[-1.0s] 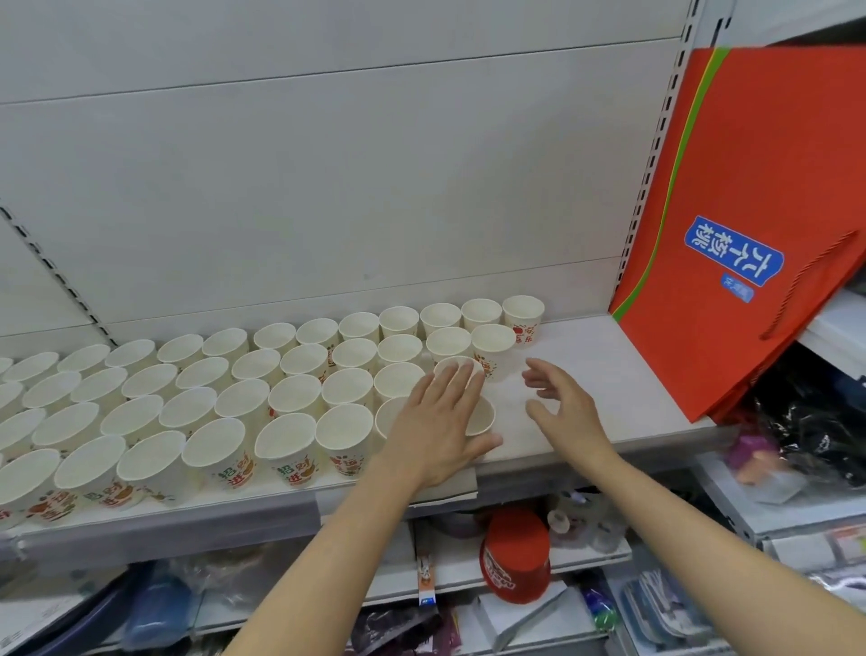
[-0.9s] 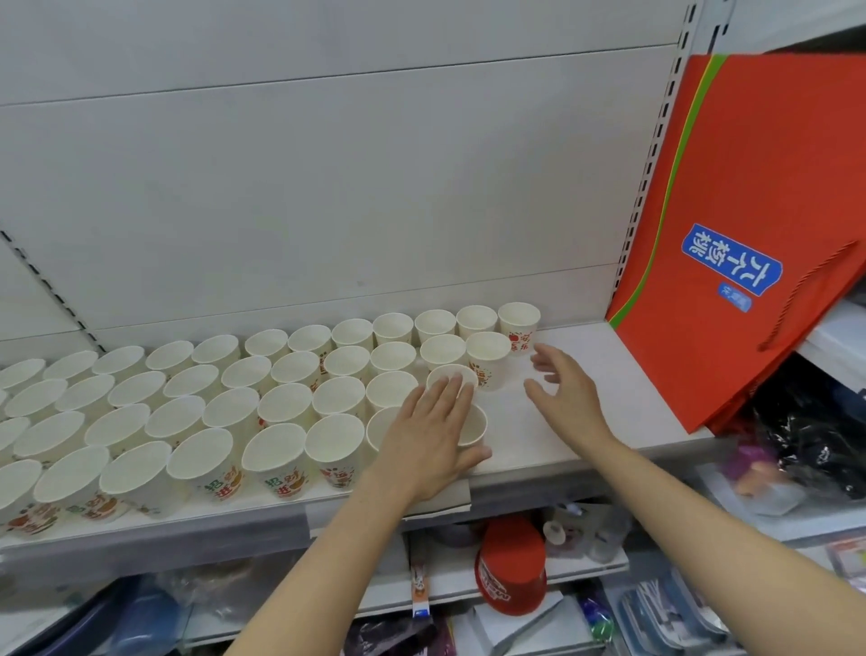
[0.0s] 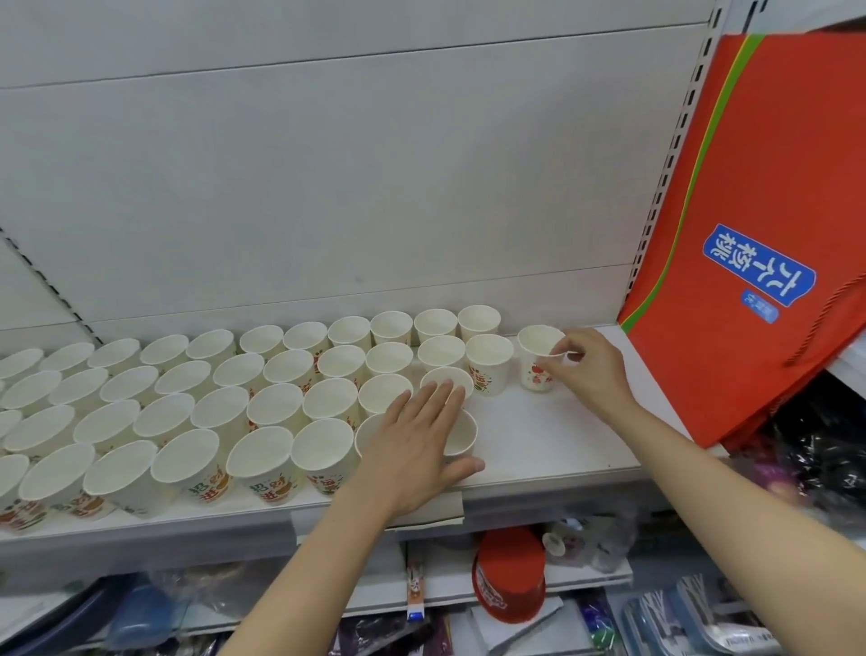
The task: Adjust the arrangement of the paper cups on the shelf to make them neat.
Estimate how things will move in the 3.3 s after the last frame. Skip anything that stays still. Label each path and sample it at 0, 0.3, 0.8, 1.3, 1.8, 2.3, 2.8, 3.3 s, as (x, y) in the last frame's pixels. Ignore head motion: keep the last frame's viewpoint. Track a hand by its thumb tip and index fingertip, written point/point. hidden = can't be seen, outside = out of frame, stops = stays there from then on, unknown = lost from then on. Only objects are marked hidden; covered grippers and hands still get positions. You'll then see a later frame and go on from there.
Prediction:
white paper cup with red print: (539, 356) (510, 401) (503, 396) stops
left hand: (480, 458)/(460, 380) (479, 456)/(459, 380) (468, 450)/(442, 374) (448, 461)/(415, 377) (398, 477)/(373, 416) (286, 481)/(271, 416) (254, 478)/(272, 464) (202, 494)/(194, 437)
right hand: (541, 362)/(555, 359) (512, 413)/(530, 408) (490, 414)/(516, 366) (495, 406)/(518, 364) (409, 470)/(410, 416) (336, 481)/(340, 428) (319, 488)/(323, 447) (243, 516)/(249, 452)

